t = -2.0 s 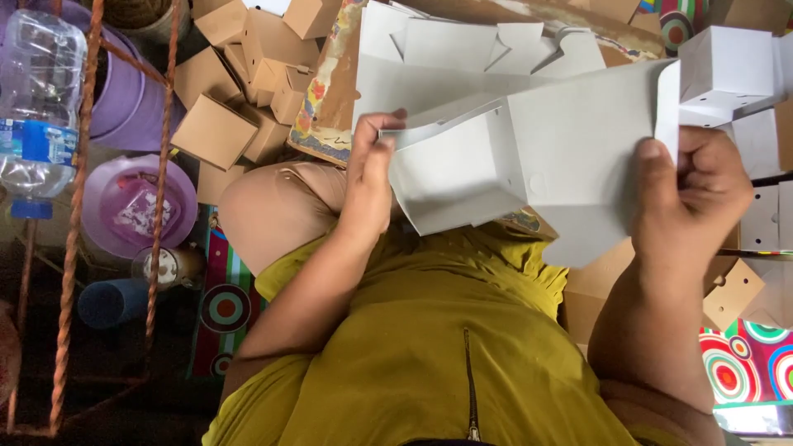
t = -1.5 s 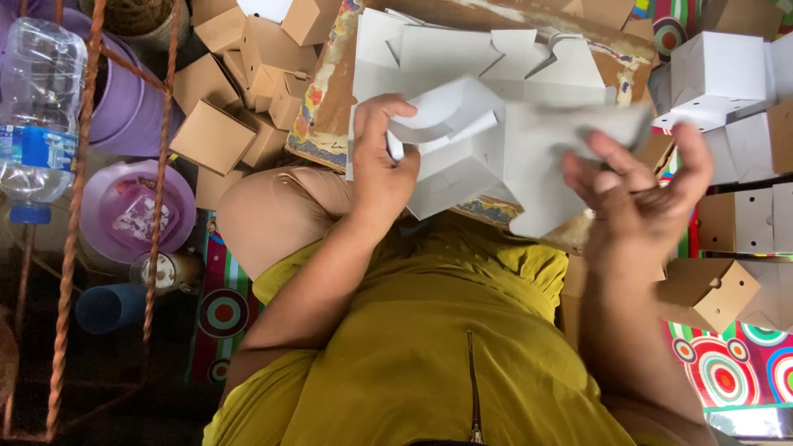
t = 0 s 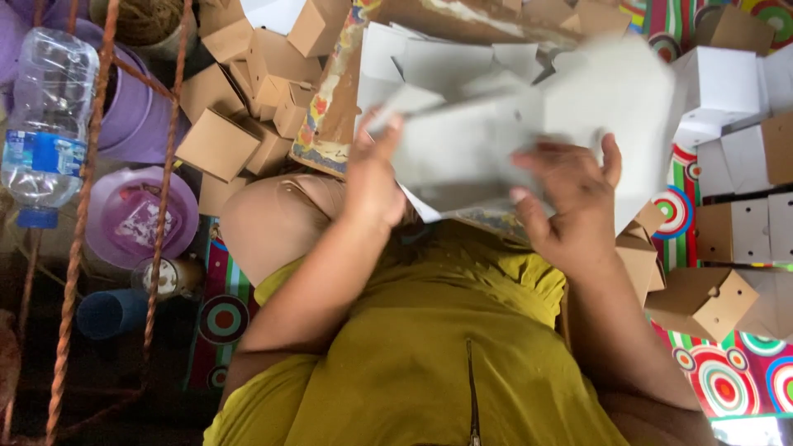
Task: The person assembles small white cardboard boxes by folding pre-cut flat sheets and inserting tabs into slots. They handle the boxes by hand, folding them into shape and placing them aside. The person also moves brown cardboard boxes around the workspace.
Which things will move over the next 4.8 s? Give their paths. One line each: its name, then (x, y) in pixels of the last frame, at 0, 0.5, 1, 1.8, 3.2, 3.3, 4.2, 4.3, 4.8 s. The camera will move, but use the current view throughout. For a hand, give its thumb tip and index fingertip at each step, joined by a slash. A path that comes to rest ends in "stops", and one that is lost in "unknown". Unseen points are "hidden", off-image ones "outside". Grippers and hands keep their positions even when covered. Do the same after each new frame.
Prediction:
white cardboard box: (514, 142) (506, 154) (506, 143) (540, 104) (487, 136) (488, 133) (478, 127) (482, 129) (491, 121)
left hand: (399, 120)/(392, 104) (441, 155)/(448, 107) (458, 137)/(460, 140) (468, 143)/(431, 87) (350, 165)/(369, 173) (353, 132)/(367, 158) (433, 178)/(433, 124) (433, 180)/(435, 125) (424, 179)/(434, 127)
right hand: (512, 186)/(515, 163) (544, 165)/(529, 166) (536, 168)/(532, 172) (627, 138)/(619, 137) (526, 216)/(521, 212) (550, 195)/(540, 184) (539, 131)/(580, 94) (546, 132)/(604, 96) (613, 143)/(651, 108)

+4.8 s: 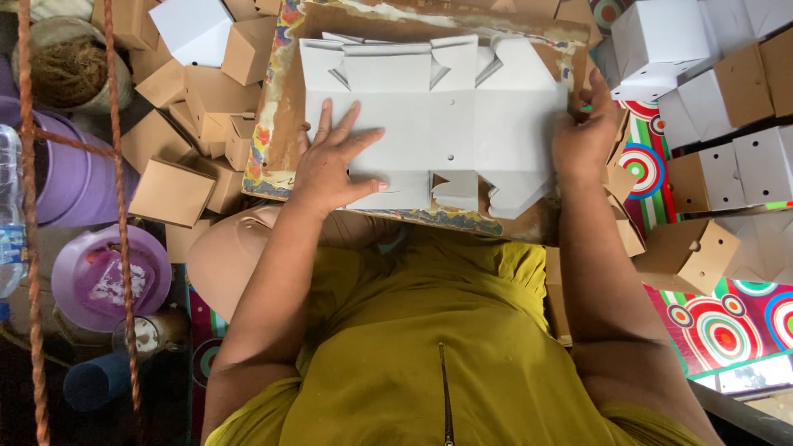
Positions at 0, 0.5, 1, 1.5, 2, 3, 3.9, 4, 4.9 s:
white cardboard box: (659, 40) (659, 40) (668, 20) (665, 20) (656, 7) (409, 202) (424, 212) (419, 199) (399, 197)
left hand: (383, 188)/(382, 133) (379, 184)/(379, 137) (382, 173)/(381, 126) (386, 173)/(383, 128) (382, 174)/(381, 129) (389, 238)/(347, 159) (400, 212)/(373, 155) (404, 205)/(336, 148) (406, 234)/(393, 164)
right hand: (568, 114)/(597, 73) (558, 126)/(562, 101) (645, 41)/(701, 26) (624, 38)/(695, 24) (626, 32)/(699, 9) (481, 251)/(554, 120) (497, 226)/(505, 135) (477, 219)/(514, 128) (466, 231)/(479, 151)

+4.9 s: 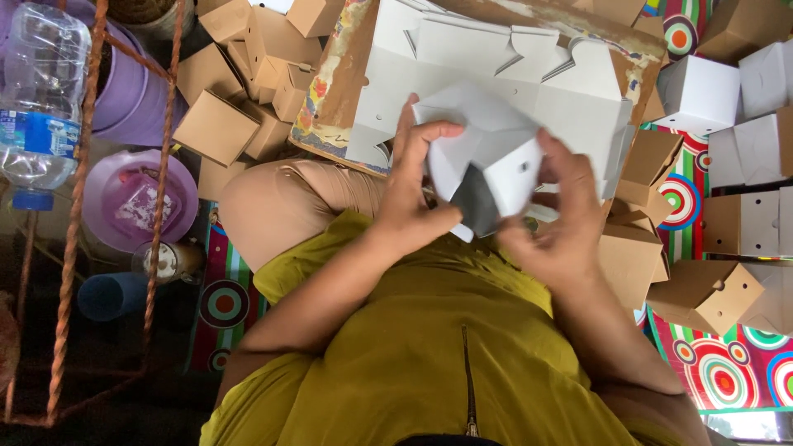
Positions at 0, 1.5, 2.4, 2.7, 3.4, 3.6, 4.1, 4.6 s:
white cardboard box: (481, 155) (501, 210) (509, 164) (519, 157) (502, 190) (513, 188) (524, 140) (534, 170)
left hand: (451, 207)/(457, 133) (463, 222)/(472, 115) (462, 187)/(466, 99) (477, 197)/(484, 103) (468, 188)/(482, 135) (455, 161)/(462, 146) (457, 141)/(463, 137) (457, 166)/(461, 172)
right hand: (511, 216)/(547, 136) (606, 211)/(589, 152) (589, 206)/(598, 207) (534, 175)/(540, 161) (552, 162)/(535, 156) (697, 135)/(684, 137) (581, 164)/(609, 160) (671, 84)/(667, 98)

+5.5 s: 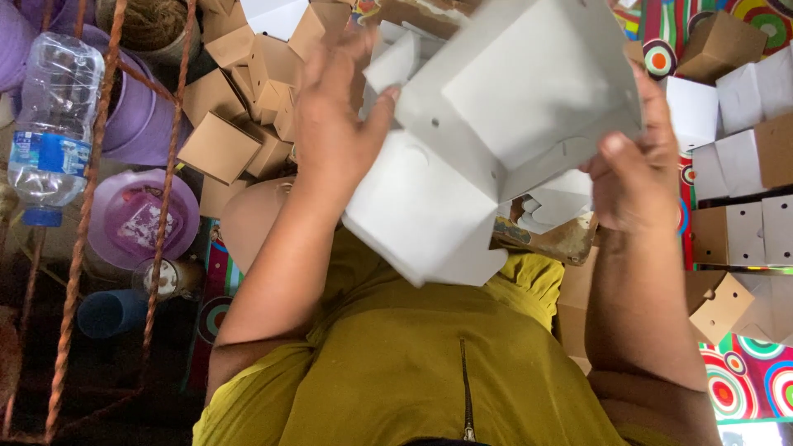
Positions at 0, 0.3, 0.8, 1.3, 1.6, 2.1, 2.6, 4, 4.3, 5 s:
white cardboard box: (483, 142) (451, 115) (454, 132) (485, 170) (482, 170) (484, 177) (469, 192) (486, 96) (462, 97) (452, 203)
left hand: (389, 90)/(372, 36) (493, 186)/(487, 147) (455, 174)/(460, 168) (451, 175)/(451, 177) (447, 158)/(441, 161) (444, 153)/(434, 155) (423, 190)/(429, 183) (382, 49)/(399, 35) (216, 1)/outside (332, 309)/(381, 299)
right hand: (605, 138)/(627, 64) (561, 126)/(580, 78) (533, 135)/(554, 79) (521, 146)/(509, 143) (521, 151)/(511, 156) (545, 138)/(542, 138) (512, 163)/(505, 170) (675, 166)/(674, 164) (464, 297)/(465, 271) (543, 99)/(510, 73)

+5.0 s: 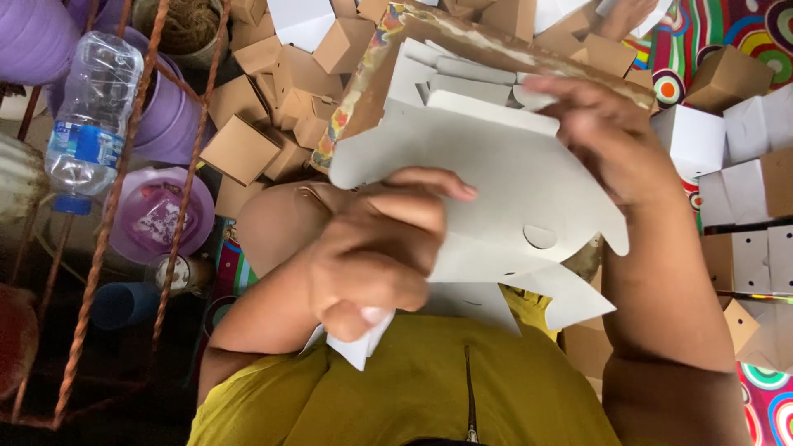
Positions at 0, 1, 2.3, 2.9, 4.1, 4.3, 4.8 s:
white cardboard box: (477, 211) (499, 153) stops
white cardboard box: (689, 140) (689, 140) (689, 140) (685, 138) (683, 127) (691, 122) (744, 67)
left hand: (376, 297)/(411, 296) (375, 153)/(373, 123) (383, 151)/(382, 122) (382, 150)/(380, 126) (384, 151)/(378, 129) (385, 152)/(378, 128) (377, 147)/(372, 123)
right hand: (565, 119)/(532, 93) (611, 194)/(622, 184) (544, 184)/(571, 144) (681, 164)/(702, 165) (668, 132)/(714, 138) (645, 131)/(705, 127) (729, 122)/(782, 70)

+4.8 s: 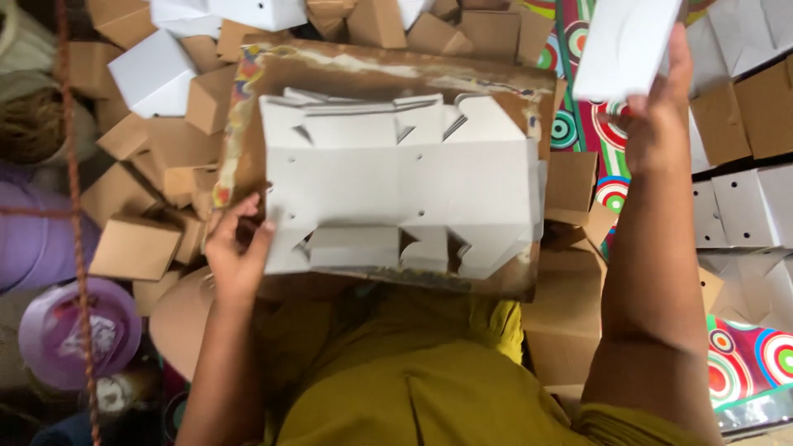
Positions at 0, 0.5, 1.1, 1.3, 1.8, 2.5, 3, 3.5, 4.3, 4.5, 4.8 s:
white cardboard box: (626, 43) (381, 257) (415, 292) (420, 303) (418, 301) (399, 280) (390, 268) (387, 284) (356, 325) (359, 327) (364, 301)
left hand: (264, 223)/(250, 199) (377, 367)/(288, 221) (435, 343)/(390, 288) (434, 376)/(399, 298) (417, 386)/(372, 295) (393, 404)/(309, 274) (359, 361)/(336, 298) (346, 376)/(323, 320) (270, 417)/(304, 347) (282, 422)/(297, 353) (304, 355)/(280, 343)
right hand: (627, 106)/(670, 34) (443, 352)/(441, 235) (425, 345)/(456, 214) (438, 333)/(454, 211) (446, 328)/(445, 239) (415, 340)/(457, 271) (413, 341)/(455, 288) (410, 353)/(449, 304) (381, 393)/(361, 301) (383, 396)/(363, 304) (365, 382)/(369, 288)

